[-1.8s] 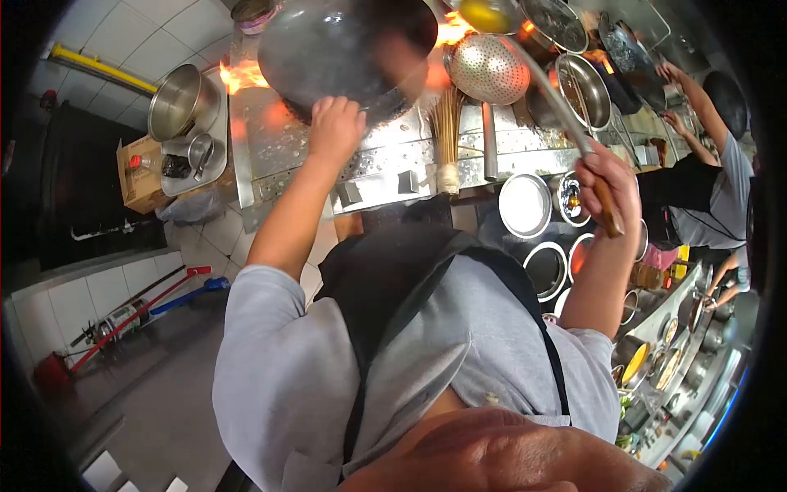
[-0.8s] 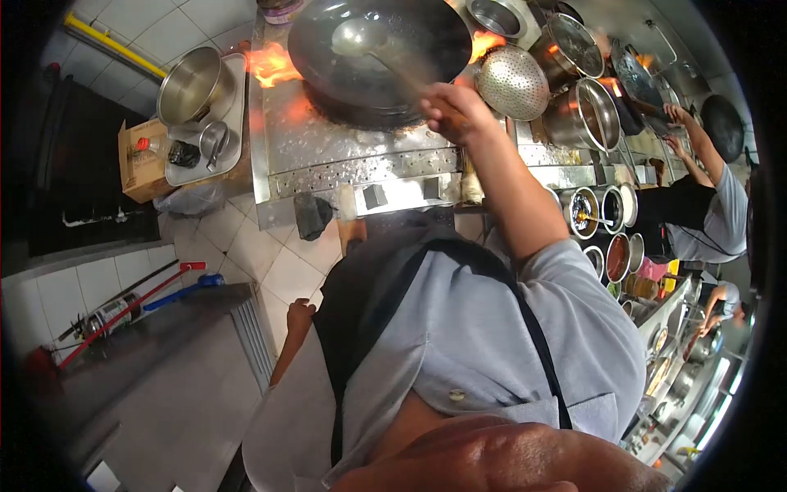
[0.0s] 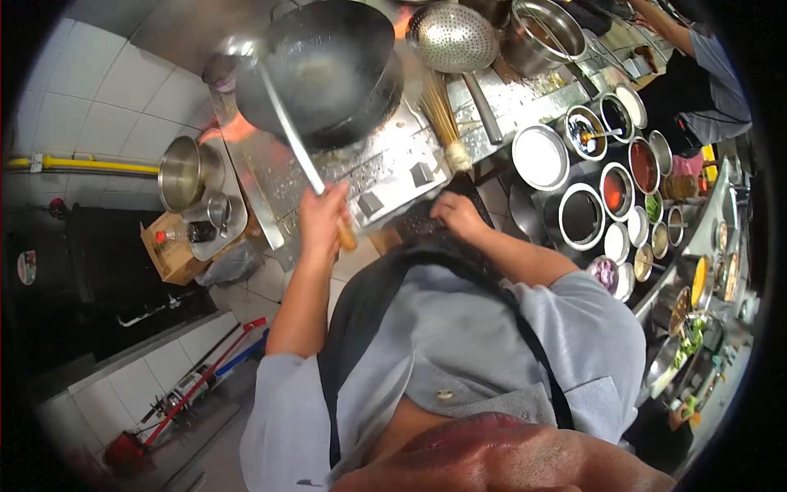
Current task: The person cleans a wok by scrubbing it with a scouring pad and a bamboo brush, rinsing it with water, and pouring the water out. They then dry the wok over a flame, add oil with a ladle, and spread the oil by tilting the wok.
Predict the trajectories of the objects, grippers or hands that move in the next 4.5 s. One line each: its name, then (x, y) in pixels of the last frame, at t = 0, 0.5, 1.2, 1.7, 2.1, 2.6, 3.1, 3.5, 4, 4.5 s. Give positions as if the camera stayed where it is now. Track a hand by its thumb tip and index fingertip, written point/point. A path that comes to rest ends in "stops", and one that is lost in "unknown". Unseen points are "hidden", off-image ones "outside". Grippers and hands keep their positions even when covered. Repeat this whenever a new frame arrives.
long steel ladle with wooden grip: (287, 127) (255, 229) (278, 244) (283, 232) (308, 208) (312, 190) (308, 187) (316, 184) (320, 128) (356, 64)
left hand: (346, 183)/(331, 187) (339, 283)/(326, 294) (351, 293)/(344, 303) (360, 289)/(351, 294) (368, 267)/(360, 276) (370, 254)/(360, 260) (368, 254)/(359, 263) (373, 247)/(363, 256) (391, 178)/(376, 177) (345, 275)/(341, 286)
right hand: (440, 204)/(434, 200) (458, 156)/(455, 159) (464, 157)/(457, 158) (456, 162)/(456, 166) (456, 160)/(458, 166) (458, 159)/(459, 161) (451, 164)/(456, 168) (452, 180)/(457, 183) (406, 231)/(392, 203) (393, 100)/(392, 86)

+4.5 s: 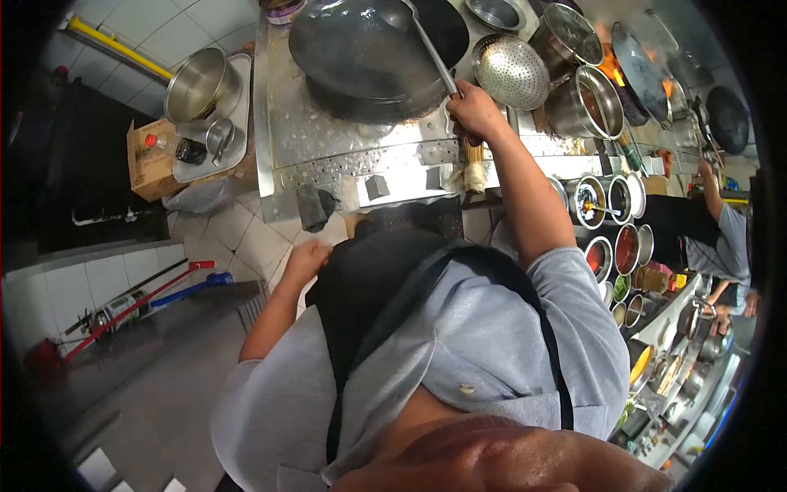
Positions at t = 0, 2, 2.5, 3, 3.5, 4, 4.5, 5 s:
long steel ladle with wooden grip: (434, 55) (499, 101) (633, 157) (643, 164) (505, 118) (281, 87) (280, 102) (323, 93)
right hand: (453, 103)/(454, 90) (515, 124)/(512, 129) (640, 180)/(635, 185) (623, 206)/(628, 195) (491, 158)/(497, 132) (440, 212)/(440, 207) (469, 180)/(470, 185) (473, 189)/(473, 185)

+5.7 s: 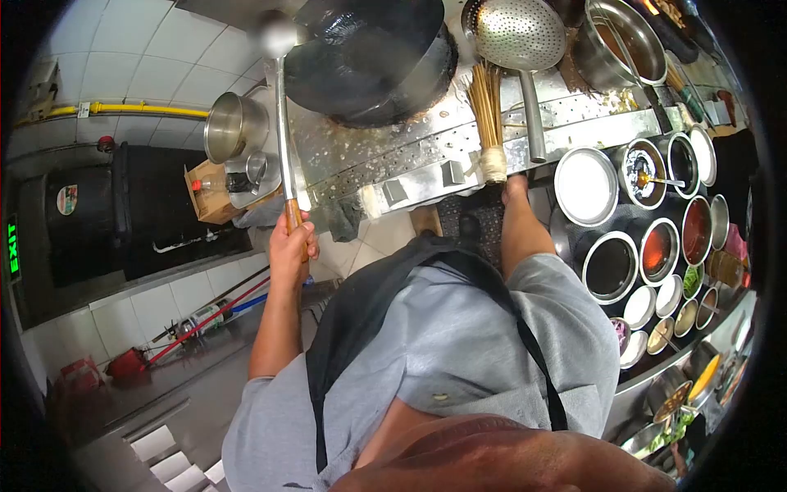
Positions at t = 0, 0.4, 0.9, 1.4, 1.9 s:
long steel ladle with wooden grip: (284, 135) (285, 132) (358, 60) (364, 71) (376, 97)
left hand: (309, 224)/(304, 215) (313, 221)/(307, 210) (357, 250)/(361, 222) (325, 292)/(320, 294) (307, 260)/(304, 263)
right hand: (508, 169)/(507, 171) (475, 220)/(479, 225) (381, 119)/(397, 105) (377, 115)/(388, 108) (390, 145)/(406, 127)

